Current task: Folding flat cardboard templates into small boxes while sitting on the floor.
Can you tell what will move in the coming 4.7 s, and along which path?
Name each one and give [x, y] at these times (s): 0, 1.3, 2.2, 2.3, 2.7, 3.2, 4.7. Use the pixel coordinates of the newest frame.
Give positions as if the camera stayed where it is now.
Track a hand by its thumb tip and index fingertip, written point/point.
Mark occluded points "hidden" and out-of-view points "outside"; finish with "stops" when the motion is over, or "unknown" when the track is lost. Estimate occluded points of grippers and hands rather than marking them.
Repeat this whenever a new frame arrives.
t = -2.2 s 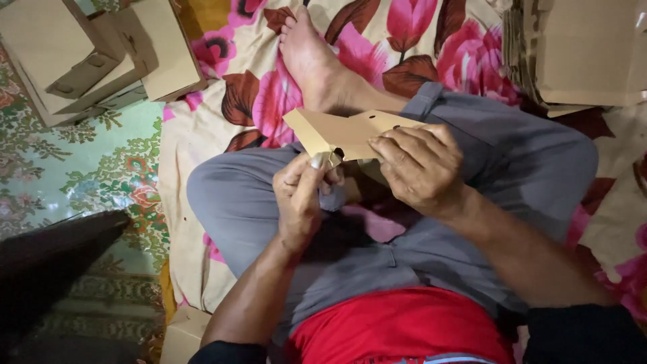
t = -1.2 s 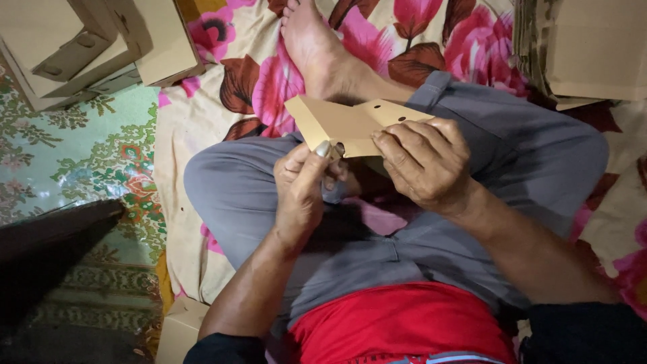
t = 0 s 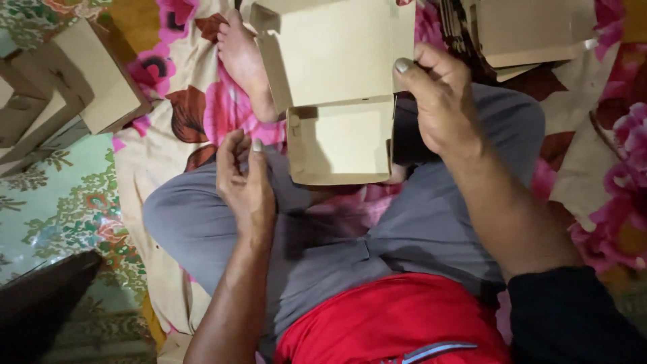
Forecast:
brown cardboard box with lid: [339, 91] [328, 174] [344, 174] [333, 177] [324, 173] [316, 174] [315, 171]
left hand: [258, 149]/[242, 134] [257, 145]/[268, 150] [278, 161]/[213, 143] [290, 171]/[230, 156] [301, 224]/[312, 206] [304, 192]/[316, 205] [341, 210]/[339, 208]
right hand: [400, 71]/[388, 64] [362, 149]/[357, 123] [359, 157]/[357, 155] [356, 169]/[356, 167] [351, 186]/[347, 188] [329, 189]/[328, 189] [335, 181]/[332, 173]

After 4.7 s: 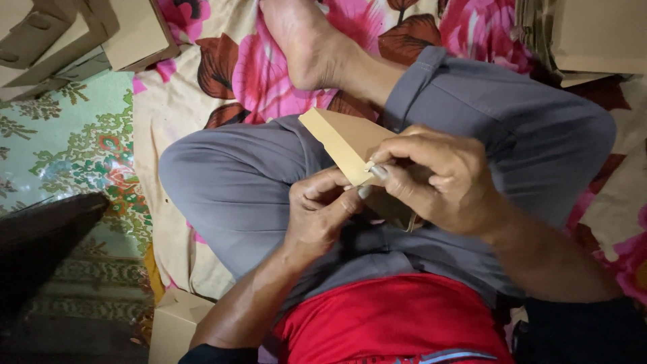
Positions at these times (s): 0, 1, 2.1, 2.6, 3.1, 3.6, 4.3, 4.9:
brown cardboard box with lid: [356, 152] [350, 153] [356, 156] [357, 159] [355, 156] [351, 150] [347, 148] [360, 164]
left hand: [374, 197]/[372, 195] [352, 193]/[358, 189] [353, 203]/[361, 197] [332, 196]/[349, 190] [338, 187]/[351, 188] [340, 186]/[349, 185] [342, 173]/[348, 178] [326, 169]/[325, 162]
right hand: [377, 167]/[375, 158] [387, 176]/[372, 154] [383, 189]/[387, 181] [379, 188]/[375, 185] [369, 180]/[363, 178] [348, 187]/[367, 170] [362, 181]/[368, 173] [386, 149]/[377, 133]

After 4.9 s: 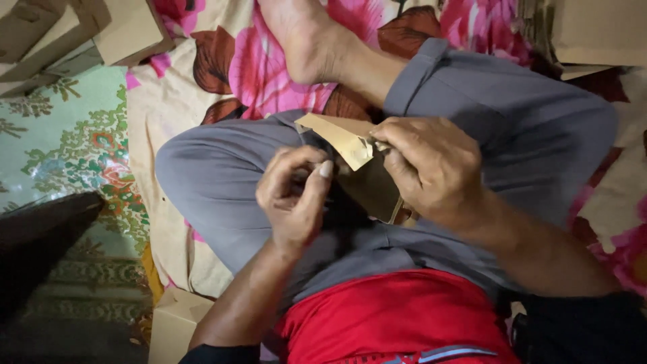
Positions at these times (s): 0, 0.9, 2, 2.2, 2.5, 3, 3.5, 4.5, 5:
brown cardboard box with lid: [359, 162] [408, 157] [397, 152] [392, 150] [394, 150] [396, 155] [395, 157] [389, 153] [393, 151]
left hand: [324, 167]/[323, 160] [375, 96]/[380, 102] [372, 88]/[376, 98] [367, 85]/[371, 93] [370, 84]/[375, 90] [372, 91]/[374, 90] [373, 93]/[376, 90] [371, 89]/[374, 96] [371, 90]/[375, 97]
right hand: [385, 146]/[376, 130] [415, 88]/[414, 57] [402, 102]/[397, 88] [405, 100]/[398, 88] [399, 99]/[396, 70] [398, 91]/[409, 95] [389, 97]/[404, 87] [382, 92]/[391, 91] [394, 93]/[405, 69]

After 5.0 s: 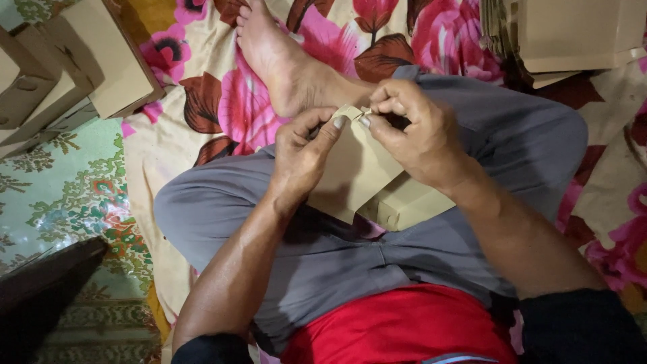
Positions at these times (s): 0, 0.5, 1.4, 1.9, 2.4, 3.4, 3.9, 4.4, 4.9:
brown cardboard box with lid: [372, 174] [373, 173] [376, 177] [375, 177] [378, 177] [378, 164] [379, 158] [356, 94] [315, 77]
left hand: [345, 120]/[349, 126] [354, 127]/[357, 124] [360, 141]/[362, 135] [359, 137]/[364, 133] [359, 143]/[362, 142] [347, 133]/[350, 134] [337, 128]/[342, 130] [286, 88]/[288, 93] [252, 88]/[258, 90]
right hand: [367, 120]/[374, 99] [370, 126]/[368, 94] [371, 132]/[365, 123] [370, 125]/[366, 120] [367, 130]/[368, 135] [553, 155]/[556, 137] unknown

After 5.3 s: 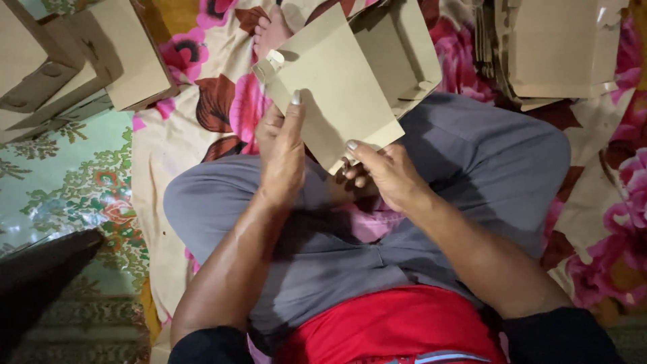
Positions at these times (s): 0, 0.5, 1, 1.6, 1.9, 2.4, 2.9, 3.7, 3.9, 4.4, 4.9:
brown cardboard box with lid: [349, 83] [383, 81] [383, 77] [348, 94] [346, 107] [366, 138] [364, 152] [361, 154] [358, 154] [358, 142] [362, 150]
left hand: [295, 98]/[300, 101] [356, 156]/[351, 160] [356, 155]/[353, 158] [287, 93]/[284, 101] [233, 88]/[279, 79] [335, 154]/[307, 109] [328, 196]/[315, 168] [333, 201]/[334, 185] [330, 203]/[329, 186] [314, 170]/[297, 145] [317, 167]/[315, 150]
right hand: [345, 143]/[347, 154] [366, 125]/[366, 134] [356, 142]/[359, 140] [355, 163]/[354, 157] [396, 173]/[384, 154] [429, 193]/[416, 158] [434, 178]/[430, 142] [394, 163]/[413, 133] [392, 164]/[394, 147] [401, 162]/[399, 178] [399, 160]/[394, 175]

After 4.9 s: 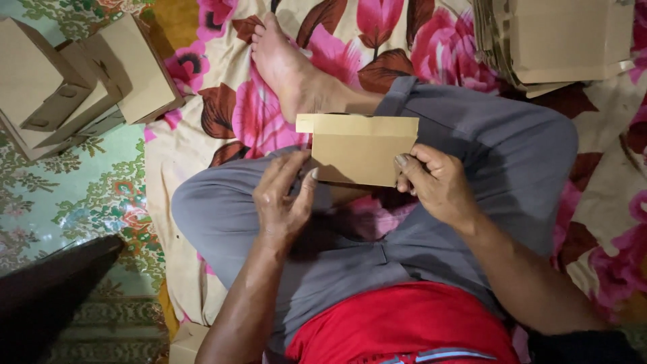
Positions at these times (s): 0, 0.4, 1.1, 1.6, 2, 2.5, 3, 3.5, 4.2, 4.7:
left hand: [317, 169]/[314, 153] [318, 173]/[308, 157] [311, 166]/[290, 139] [308, 159]/[294, 138] [308, 162]/[305, 142] [310, 159]/[310, 141] [316, 161]/[315, 142] [323, 159]/[314, 132] [331, 165]/[323, 141] [332, 169]/[327, 140]
right hand: [400, 157]/[397, 173] [397, 167]/[394, 167] [393, 170]/[396, 180] [388, 166]/[390, 160] [397, 163]/[415, 126] [405, 155]/[405, 140] [403, 148]/[406, 129] [400, 149]/[400, 134] [400, 155]/[401, 143] [401, 153]/[405, 141]

